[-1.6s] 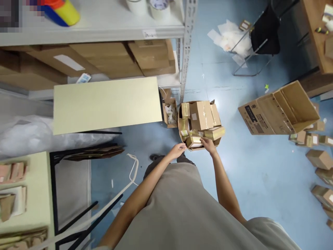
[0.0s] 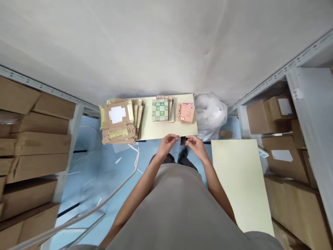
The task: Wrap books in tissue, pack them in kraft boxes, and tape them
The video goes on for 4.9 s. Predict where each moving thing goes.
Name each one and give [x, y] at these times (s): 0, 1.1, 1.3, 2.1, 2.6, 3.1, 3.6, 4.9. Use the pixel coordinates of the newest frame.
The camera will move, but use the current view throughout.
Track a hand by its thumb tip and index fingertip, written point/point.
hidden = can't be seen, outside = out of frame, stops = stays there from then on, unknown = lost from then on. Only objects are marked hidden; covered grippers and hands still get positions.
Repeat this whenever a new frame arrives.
green and white checkered book: [160, 110] [159, 113] [159, 114] [180, 133] [231, 167] [274, 205] [284, 204] [295, 221]

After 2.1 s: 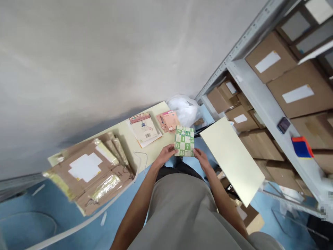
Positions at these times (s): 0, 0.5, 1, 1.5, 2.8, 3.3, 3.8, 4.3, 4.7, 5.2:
green and white checkered book: [184, 142] [235, 144] [262, 150] [265, 146] [274, 151] [276, 152] [287, 154] [282, 152] [276, 151] [247, 139]
left hand: [179, 150]/[179, 149] [227, 147]/[224, 145] [259, 147]/[250, 145] [256, 152]/[255, 149] [270, 159]/[265, 155] [271, 148]/[262, 143] [279, 148]/[274, 147] [275, 147]/[265, 143] [266, 146]/[259, 141] [242, 138]/[230, 140]
right hand: [193, 149]/[191, 149] [243, 149]/[236, 145] [269, 156]/[262, 153] [260, 147]/[257, 148] [274, 155]/[263, 153] [280, 159]/[270, 153] [286, 160]/[285, 155] [284, 159]/[279, 159] [276, 156]/[271, 152] [252, 140]/[247, 146]

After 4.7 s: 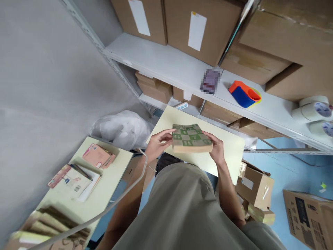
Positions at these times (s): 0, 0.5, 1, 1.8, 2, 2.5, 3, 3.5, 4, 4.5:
green and white checkered book: [191, 138] [147, 148] [155, 145] [177, 135] [171, 126] [170, 121] stops
left hand: [176, 140]/[175, 132] [135, 153]/[138, 156] [144, 145]/[148, 144] [169, 135]/[170, 130] [161, 127]/[164, 123] [157, 125]/[159, 122] [129, 133]/[126, 130] [124, 135]/[126, 134] [126, 132]/[123, 134] [124, 115]/[127, 123]
right hand: [199, 141]/[199, 135] [156, 142]/[163, 149] [165, 142]/[168, 143] [181, 137]/[183, 137] [173, 126]/[175, 127] [173, 127]/[174, 127] [147, 126]/[149, 128] [138, 131]/[138, 132] [138, 128]/[139, 130] [127, 127]/[131, 115]

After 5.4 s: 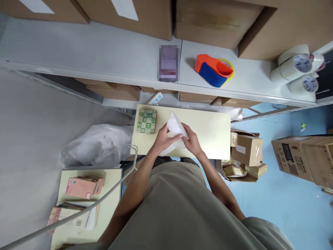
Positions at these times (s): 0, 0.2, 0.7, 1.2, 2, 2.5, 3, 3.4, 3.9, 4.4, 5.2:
white tissue sheet: [174, 132] [191, 129] [204, 131] [203, 132] [199, 136] [203, 132] [199, 131] [196, 129] [194, 127] [195, 126] [192, 127]
left hand: [182, 134]/[177, 129] [189, 130]/[185, 132] [197, 131]/[191, 131] [190, 123]/[186, 126] [183, 136]/[180, 136] [175, 131]/[176, 130] [189, 140]/[193, 139] [178, 136]/[180, 136] [184, 132]/[181, 125] [181, 138]/[176, 122] [186, 137]/[183, 120]
right hand: [179, 134]/[180, 123] [193, 133]/[196, 119] [206, 130]/[202, 129] [215, 128]/[211, 130] [214, 126]/[211, 132] [222, 128]/[220, 134] [216, 127]/[215, 132] [215, 128]/[214, 132] [204, 128]/[205, 123] [200, 135]/[206, 125] [194, 134]/[199, 124]

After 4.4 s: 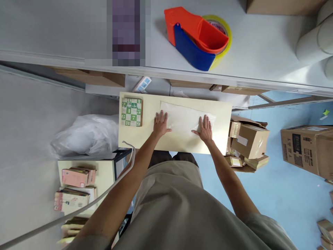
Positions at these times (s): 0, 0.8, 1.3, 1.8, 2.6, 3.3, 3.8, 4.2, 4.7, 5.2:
green and white checkered book: [132, 112] [132, 112] [132, 112] [132, 113] [130, 116] [190, 120] [189, 121] stops
white tissue sheet: [186, 119] [183, 120] [181, 120] [178, 119] stops
left hand: [172, 131]/[166, 113] [177, 130]/[174, 111] [175, 131]/[173, 112] [134, 120]/[131, 113] [123, 119]/[122, 120] [185, 126]/[182, 126] [185, 125]/[181, 124] [184, 123]/[180, 123] stops
right hand: [193, 128]/[201, 117] [186, 128]/[193, 116] [190, 131]/[201, 120] [141, 129]/[143, 121] [132, 126]/[136, 124] [197, 122]/[196, 121] [196, 124]/[196, 122] [195, 125]/[196, 124] [205, 128]/[208, 127] [194, 132]/[196, 125]

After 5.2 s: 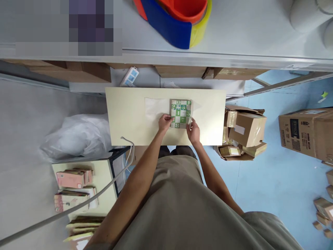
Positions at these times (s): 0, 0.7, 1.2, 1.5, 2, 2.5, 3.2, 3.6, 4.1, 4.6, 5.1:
green and white checkered book: [181, 114] [181, 112] [180, 113] [180, 113] [180, 114] [176, 114] [168, 114] [157, 114] [154, 114] [158, 112] [131, 108]
white tissue sheet: [168, 110] [165, 111] [164, 110] [164, 110] [163, 110] [157, 111] [148, 111] [146, 113] [148, 114] [149, 113] [119, 109]
left hand: [175, 117]/[171, 117] [184, 124]/[172, 117] [183, 126]/[172, 117] [182, 126]/[173, 117] [181, 127]/[181, 121] [185, 132]/[183, 124] [172, 128]/[170, 123] [156, 126]/[159, 124] [150, 126]/[150, 131] [155, 117]/[151, 116] [125, 113]/[125, 113]
right hand: [188, 124]/[189, 117] [191, 108]/[193, 102] [188, 101]/[186, 99] [186, 101]/[190, 96] [184, 101]/[188, 104] [183, 99]/[186, 96] [180, 111]/[172, 106] [160, 108]/[159, 99] [154, 106]/[154, 97] [165, 119]/[170, 115] [140, 115]/[144, 110]

